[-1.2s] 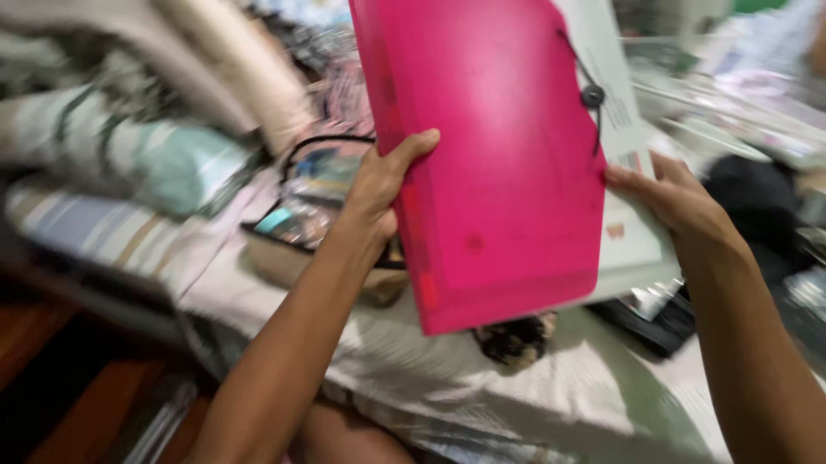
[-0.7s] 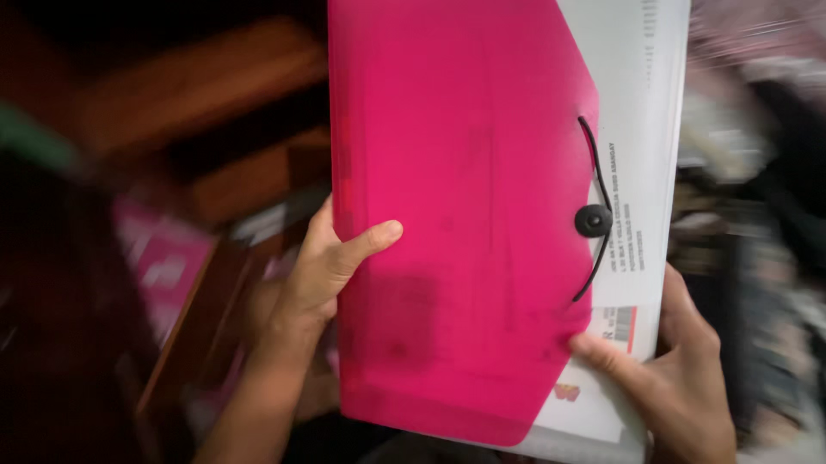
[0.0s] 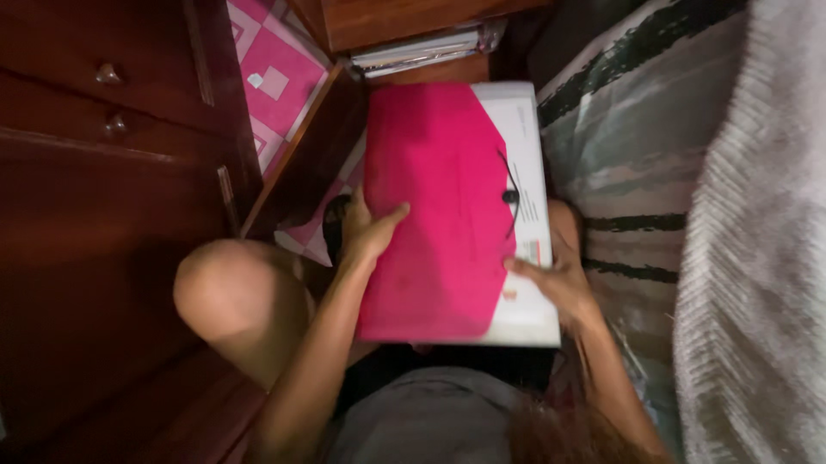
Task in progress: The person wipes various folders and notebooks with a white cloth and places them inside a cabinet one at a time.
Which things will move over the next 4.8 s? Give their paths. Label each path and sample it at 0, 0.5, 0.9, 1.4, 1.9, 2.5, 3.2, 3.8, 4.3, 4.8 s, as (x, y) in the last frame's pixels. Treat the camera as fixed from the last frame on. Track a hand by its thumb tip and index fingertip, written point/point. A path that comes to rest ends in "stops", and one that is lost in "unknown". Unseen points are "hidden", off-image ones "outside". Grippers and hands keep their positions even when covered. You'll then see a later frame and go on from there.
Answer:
pink and clear document folder: (454, 213) (449, 133) (443, 139) (444, 128) (431, 87) (425, 68) (448, 58) stops
left hand: (408, 204)/(367, 176) (402, 150)/(375, 128) (392, 166)/(374, 146) (397, 153)/(377, 138) (379, 140)/(368, 134) (376, 93)/(374, 88) (516, 109)/(537, 92) outside outside outside
right hand: (507, 261)/(522, 230) (502, 154)/(512, 126) (499, 156)/(503, 127) (505, 117)/(502, 99) (492, 52)/(486, 61) (450, 75)/(438, 73) (560, 150)/(620, 97) outside outside outside

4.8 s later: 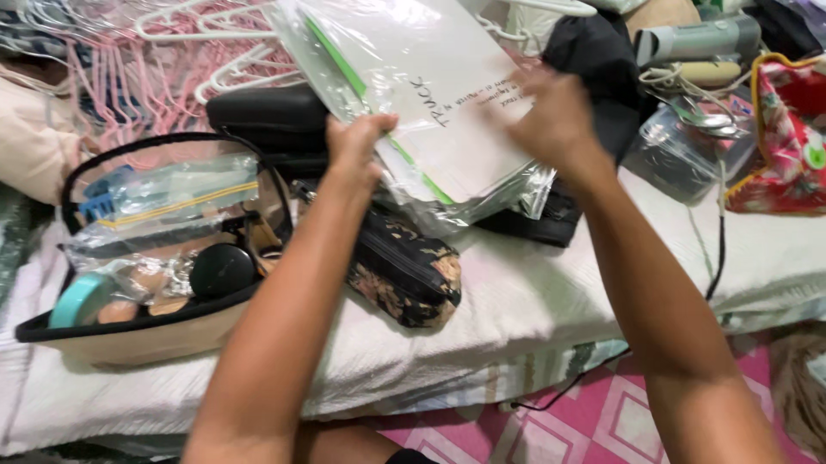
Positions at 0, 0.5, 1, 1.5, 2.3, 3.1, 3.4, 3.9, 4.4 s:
plastic-covered stack of white and green folders labeled TRUCK: (416, 93) (429, 115) (434, 104) (129, 360) outside outside outside outside outside
left hand: (392, 115)/(364, 101) (392, 116)/(374, 108) (333, 104)/(301, 59) unknown
right hand: (480, 123)/(502, 90) (506, 91)/(507, 100) (513, 30)/(494, 31) (221, 265)/(211, 163) outside outside outside outside outside

